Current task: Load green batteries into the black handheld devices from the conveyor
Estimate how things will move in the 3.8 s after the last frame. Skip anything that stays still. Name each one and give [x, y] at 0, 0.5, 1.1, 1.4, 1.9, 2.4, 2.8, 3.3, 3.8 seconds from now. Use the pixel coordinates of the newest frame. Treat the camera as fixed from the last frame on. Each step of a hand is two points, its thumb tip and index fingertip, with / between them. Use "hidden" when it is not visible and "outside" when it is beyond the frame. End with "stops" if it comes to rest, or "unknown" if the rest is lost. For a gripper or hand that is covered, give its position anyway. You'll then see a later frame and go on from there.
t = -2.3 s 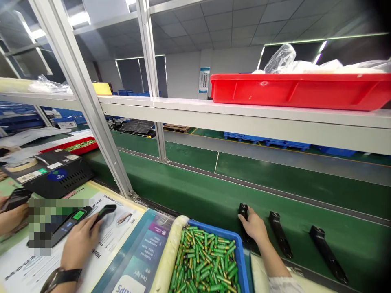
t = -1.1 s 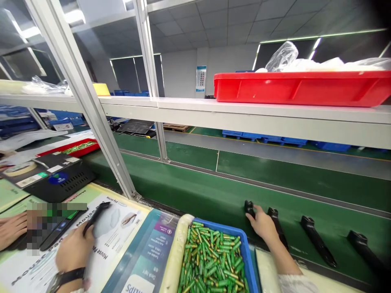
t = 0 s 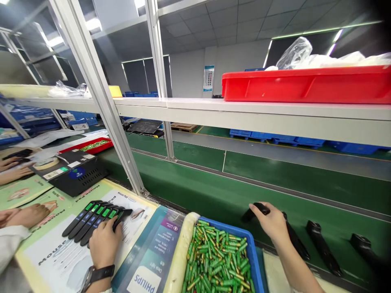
black handheld device: [120, 219] [111, 219] [99, 219] [99, 219] hidden hidden hidden hidden hidden
black handheld device: [255, 212] [206, 234] [112, 219] [103, 217] hidden hidden hidden hidden hidden
black handheld device: [296, 238] [296, 238] [208, 225] [117, 216] [105, 216] [94, 216] hidden hidden hidden
black handheld device: [323, 247] [323, 247] [323, 247] [264, 208] [221, 246] [108, 215] hidden hidden hidden
black handheld device: [371, 256] [371, 256] [371, 256] [371, 256] [371, 256] [219, 220] [105, 217] hidden hidden
black handheld device: hidden outside outside outside outside outside [259, 207] [206, 246] [103, 215]
black handheld device: hidden hidden outside outside outside outside outside outside [219, 232]
left hand: [119, 221]/[115, 217] [195, 236]/[202, 227] [115, 216]/[99, 215] [115, 217]/[110, 216] [194, 241]/[202, 231] [121, 217]/[106, 212] [101, 223]/[96, 224] [186, 239]/[192, 231] [127, 209]/[118, 203]
right hand: [252, 203]/[256, 207] [236, 211]/[236, 195] [214, 229]/[208, 220] [250, 201]/[256, 200] [210, 243]/[205, 217] [215, 223]/[214, 214] [249, 204]/[254, 206] [218, 234]/[214, 213] [216, 227]/[212, 219]

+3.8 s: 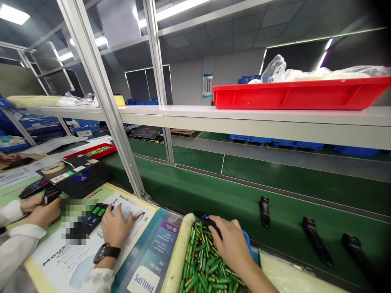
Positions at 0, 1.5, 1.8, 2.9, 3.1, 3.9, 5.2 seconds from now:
black handheld device: [265, 212] [209, 214] [250, 207] hidden hidden [294, 244] hidden
black handheld device: [364, 260] [364, 260] [364, 260] [364, 260] [364, 260] [364, 260] [169, 246]
left hand: [128, 210]/[119, 204] [133, 219]/[125, 214] [137, 220]/[135, 216] unknown
right hand: [211, 226]/[208, 219] [215, 228]/[212, 215] [245, 206]/[250, 205] [207, 181]/[206, 177] [203, 182]/[205, 179] [202, 248]/[196, 234] [192, 288]/[188, 243]

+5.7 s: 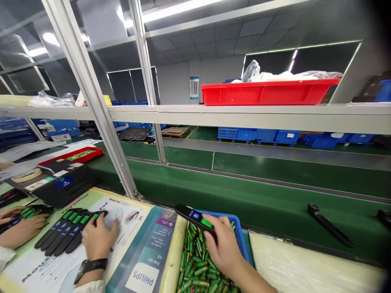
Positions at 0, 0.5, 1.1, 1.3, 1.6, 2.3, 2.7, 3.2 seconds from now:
black handheld device: [197, 219] [161, 223] [121, 228] [121, 228] [121, 221] [108, 242] stops
black handheld device: [330, 225] [256, 200] [194, 232] [201, 227] [199, 219] [151, 223] [152, 222] [202, 238]
black handheld device: [384, 218] [384, 218] [384, 218] [384, 218] [384, 218] [251, 203] [263, 210] [282, 216]
right hand: [207, 232]/[202, 218] [249, 191]/[253, 193] [202, 240]/[197, 214] [207, 236]/[201, 222] [209, 222]/[205, 212] [253, 208]/[259, 211] [261, 214]/[268, 218] [202, 250]/[192, 230]

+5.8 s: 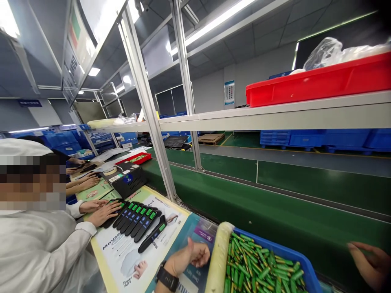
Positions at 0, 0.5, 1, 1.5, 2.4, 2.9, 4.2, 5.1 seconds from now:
black handheld device: hidden hidden [181, 248] [224, 283] [247, 235] [250, 246] [186, 247] hidden
black handheld device: hidden hidden hidden hidden hidden hidden [368, 250] [190, 243]
left hand: [188, 235]/[205, 263] [194, 241]/[194, 241] [189, 256]/[185, 254] [202, 247]/[201, 246] [204, 241]/[200, 235] [214, 243]/[210, 238] [194, 254]/[188, 248] [192, 246]/[188, 245]

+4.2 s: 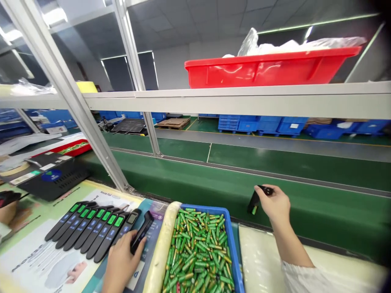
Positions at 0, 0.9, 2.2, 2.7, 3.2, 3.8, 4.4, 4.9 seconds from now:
black handheld device: [258, 198] [139, 228] hidden hidden hidden hidden hidden hidden
black handheld device: hidden [202, 191] [122, 223] [103, 232] [103, 232] hidden hidden hidden
black handheld device: hidden hidden [208, 191] [135, 220] [102, 234] [102, 234] [102, 234] hidden
black handheld device: hidden hidden [263, 208] [245, 202] [173, 232] [123, 222] [107, 237] [107, 237]
black handheld device: hidden hidden hidden [269, 209] [269, 209] [236, 192] [115, 239] [115, 239]
black handheld device: hidden hidden hidden hidden [297, 217] [297, 217] [175, 239] [134, 231]
black handheld device: hidden hidden hidden hidden hidden [312, 220] [312, 220] [207, 193]
left hand: [143, 237]/[138, 233] [140, 231]/[138, 230] [128, 228]/[119, 224] [136, 225]/[134, 220] [158, 235]/[162, 225] [125, 226]/[119, 219] [168, 241]/[171, 226] [134, 237]/[131, 230]
right hand: [256, 185]/[262, 188] [215, 199]/[216, 190] [221, 194]/[221, 194] [244, 193]/[252, 190] [182, 243]/[176, 223] [230, 189]/[234, 190] [185, 245]/[176, 227] [210, 196]/[213, 189]

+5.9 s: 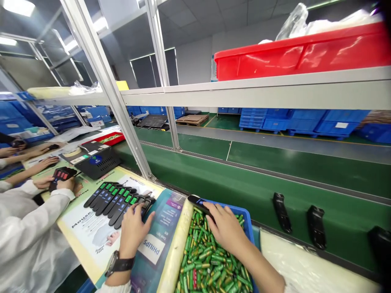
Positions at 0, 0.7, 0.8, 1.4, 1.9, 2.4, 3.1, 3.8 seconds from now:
black handheld device: [144, 209] [134, 212] [134, 212] hidden hidden hidden hidden hidden
black handheld device: [200, 206] [191, 220] [195, 225] [140, 206] [128, 210] hidden hidden hidden
black handheld device: [282, 212] [282, 212] [282, 212] [258, 194] [205, 226] [135, 202] [132, 214] hidden
black handheld device: [316, 226] [316, 226] [316, 226] [316, 226] [316, 226] [231, 192] [199, 217] [142, 210]
black handheld device: [381, 246] [381, 246] [381, 246] [381, 246] [381, 246] [381, 246] [381, 246] [157, 220]
black handheld device: hidden hidden hidden [378, 243] [378, 243] [378, 243] [378, 243] [260, 192]
left hand: [152, 212]/[145, 205] [178, 226]/[185, 217] [180, 229]/[187, 218] [140, 209]/[137, 206] [186, 226]/[192, 217] [135, 207]/[129, 203] [186, 225]/[198, 218] [154, 221]/[150, 222]
right hand: [212, 214]/[206, 204] [218, 217]/[216, 196] [203, 232]/[194, 214] [252, 185]/[255, 185] [203, 232]/[195, 213] [229, 196]/[230, 190] [218, 214]/[216, 193] [249, 188]/[250, 190]

